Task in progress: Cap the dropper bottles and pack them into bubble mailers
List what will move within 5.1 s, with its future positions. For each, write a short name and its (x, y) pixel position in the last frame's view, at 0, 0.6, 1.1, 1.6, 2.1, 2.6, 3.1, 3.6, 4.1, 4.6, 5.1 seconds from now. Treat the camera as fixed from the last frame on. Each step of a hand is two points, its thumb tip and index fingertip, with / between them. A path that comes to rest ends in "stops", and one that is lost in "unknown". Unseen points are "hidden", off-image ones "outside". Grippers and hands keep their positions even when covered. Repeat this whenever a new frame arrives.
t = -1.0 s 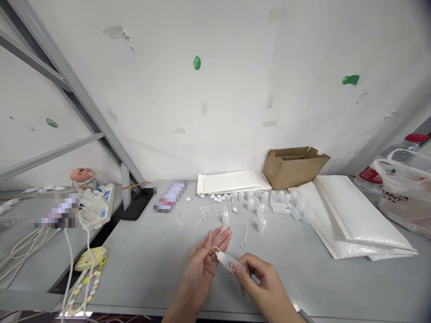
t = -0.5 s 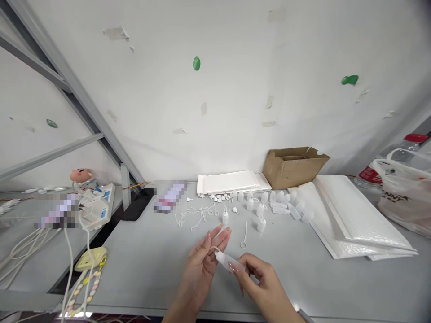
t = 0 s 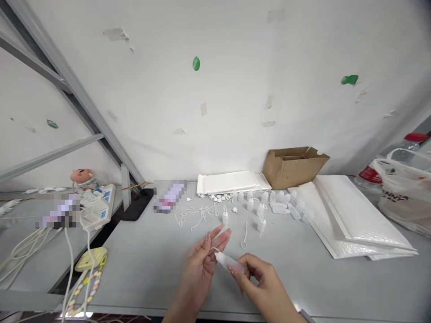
translucent dropper bottle: (228, 263) (227, 262) (228, 257) (231, 272) (285, 230) (279, 226) stops
translucent dropper bottle: (295, 213) (295, 213) (295, 213) (295, 213) (295, 213) (296, 212) (295, 212) (267, 238) (227, 239) (222, 244) (227, 247)
white ring tether: hidden hidden hidden hidden hidden hidden (209, 211) (203, 220) (199, 215) (213, 225) (213, 233)
left hand: (210, 235)/(219, 230) (210, 235)/(220, 225) (215, 237)/(227, 237) (229, 246)/(238, 243) (190, 201)/(190, 197) (203, 213)/(201, 209) (211, 211)/(213, 210) (202, 216)/(200, 216) (198, 220)/(196, 218) (216, 230)/(218, 230) (220, 234)/(215, 228)
right hand: (230, 266)/(237, 281) (228, 263)/(235, 278) (232, 257)/(234, 273) (228, 283)/(235, 286) (279, 231)/(287, 240) (302, 213)/(301, 212) (298, 217)/(301, 221) (270, 245)/(267, 239) (227, 246)/(225, 245) (221, 253)/(218, 252) (226, 254)/(224, 250)

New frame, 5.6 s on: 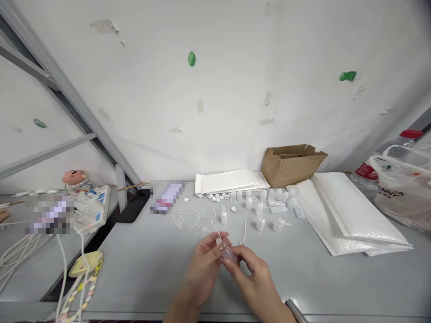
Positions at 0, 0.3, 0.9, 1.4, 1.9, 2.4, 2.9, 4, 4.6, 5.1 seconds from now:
left hand: (227, 240)/(227, 236) (217, 235)/(221, 236) (226, 238)/(223, 232) (223, 238)/(223, 228) (218, 234)/(224, 237) (226, 240)/(228, 233) (221, 235)/(228, 230) (225, 240)/(229, 235) (219, 233)/(230, 233) (224, 240)/(231, 233)
right hand: (226, 259)/(225, 258) (226, 254)/(223, 267) (227, 254)/(223, 249) (227, 250)/(225, 258) (232, 247)/(224, 264) (236, 246)/(233, 264) (236, 245)/(235, 268) (237, 246)/(235, 269) (235, 242)/(229, 264) (237, 245)/(235, 267)

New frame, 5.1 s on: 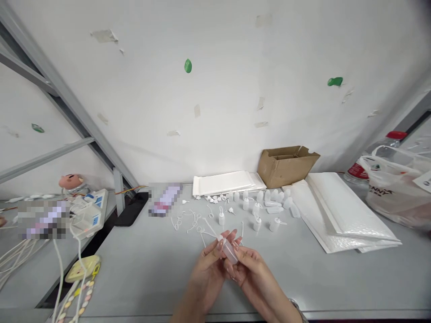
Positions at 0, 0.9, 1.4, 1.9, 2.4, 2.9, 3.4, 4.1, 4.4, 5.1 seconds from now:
translucent dropper bottle: (228, 250) (226, 248) (228, 245) (230, 243) (232, 237) (225, 247) (228, 251) (227, 251) (224, 245) (221, 250)
white ring tether: (211, 234) (213, 229) (214, 225) (216, 223) (219, 218) (213, 230) (213, 227) (213, 223) (213, 222) hidden
white nozzle cap: (184, 202) (184, 202) (183, 202) (181, 202) (196, 219) (216, 233) (219, 241) (216, 241) (214, 239) (213, 244)
left hand: (221, 240)/(227, 233) (215, 244)/(221, 232) (188, 203)/(187, 197) (186, 204)/(184, 197) (195, 218)/(196, 213) (215, 232)/(216, 232) (218, 239)/(219, 240) (215, 239)/(215, 237) (212, 238)/(211, 236) (211, 235)/(211, 242)
right hand: (233, 244)/(231, 266) (232, 244)/(224, 259) (234, 244)/(225, 256) (235, 241)/(226, 254) (233, 240)/(229, 247) (225, 252)/(224, 256) (234, 240)/(224, 264) (232, 241)/(225, 259) (230, 247)/(227, 250) (226, 246)/(224, 265)

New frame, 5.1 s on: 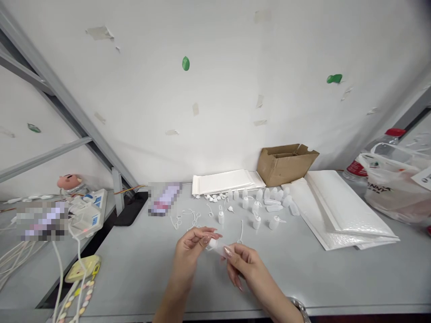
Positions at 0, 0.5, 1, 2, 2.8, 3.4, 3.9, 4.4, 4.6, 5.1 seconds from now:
translucent dropper bottle: (220, 249) (220, 252) (220, 254) (222, 252) (222, 256) (221, 257) (222, 252) (224, 254) (228, 263) (318, 242)
white ring tether: hidden hidden (205, 229) (203, 240) (202, 246) (205, 248) (209, 242) (215, 237) (224, 241) (318, 234)
white nozzle cap: (212, 243) (211, 246) (211, 245) (212, 245) (212, 249) (211, 250) (214, 246) (218, 243) (224, 249) (317, 235)
left hand: (211, 233)/(211, 240) (209, 236)/(209, 245) (209, 234)/(211, 243) (199, 228)/(205, 218) (203, 231)/(209, 222) (207, 232)/(215, 226) (209, 232)/(218, 233) (215, 242)/(222, 234) (226, 249)/(230, 243) (203, 205)/(205, 200)
right hand: (226, 244)/(224, 263) (226, 246)/(223, 265) (223, 251)/(219, 266) (224, 254)/(225, 262) (223, 261)/(225, 266) (223, 259)/(224, 269) (224, 253)/(223, 264) (228, 250)/(224, 265) (228, 262)/(222, 269) (301, 238)/(314, 249)

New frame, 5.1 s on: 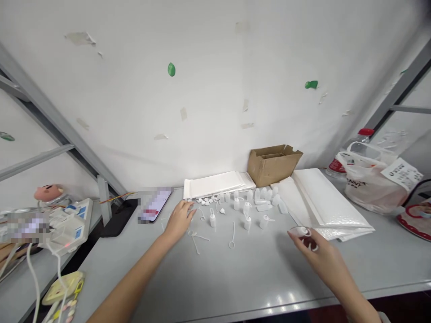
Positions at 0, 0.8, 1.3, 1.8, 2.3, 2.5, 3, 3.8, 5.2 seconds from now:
translucent dropper bottle: (304, 238) (287, 232) stops
translucent dropper bottle: (282, 207) (282, 207) (308, 212) (248, 236) (241, 241) (240, 244) (237, 246) (216, 252) (221, 253)
white ring tether: (304, 231) (291, 227) stops
white nozzle cap: (303, 231) (290, 228) stops
white bubble mailer: (327, 199) (325, 190) (321, 190) stops
left hand: (195, 209)/(197, 204) (198, 207)/(199, 206) (206, 223)/(207, 218) (191, 220)/(190, 222) (188, 234)/(188, 229) (189, 233)/(193, 228) (188, 230)/(191, 225) (206, 237)/(208, 237) (219, 239)/(228, 241)
right hand: (289, 235)/(301, 245) (284, 206)/(287, 206) (301, 208)/(305, 210) (250, 245)/(248, 244) (244, 248)/(241, 250) (243, 249)/(240, 251) (240, 251)/(238, 255) (219, 261)/(215, 260) (222, 263)/(219, 257)

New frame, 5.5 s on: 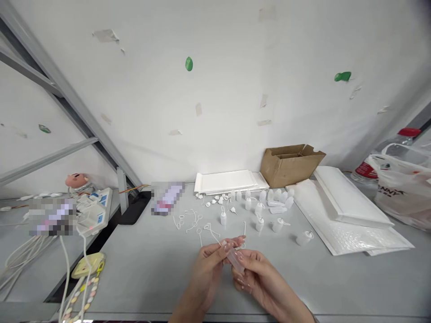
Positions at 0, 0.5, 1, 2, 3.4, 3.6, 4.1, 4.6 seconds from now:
left hand: (230, 242)/(239, 249) (225, 241)/(232, 241) (233, 244)/(239, 251) (225, 239)/(233, 242) (223, 244)/(227, 240) (225, 241)/(229, 238) (225, 239)/(233, 238) (221, 237)/(231, 238)
right hand: (235, 252)/(235, 270) (232, 263)/(230, 256) (230, 267)/(237, 278) (233, 264)/(228, 258) (230, 269)/(226, 253) (229, 266)/(226, 254) (230, 263)/(227, 257) (228, 256)/(226, 263)

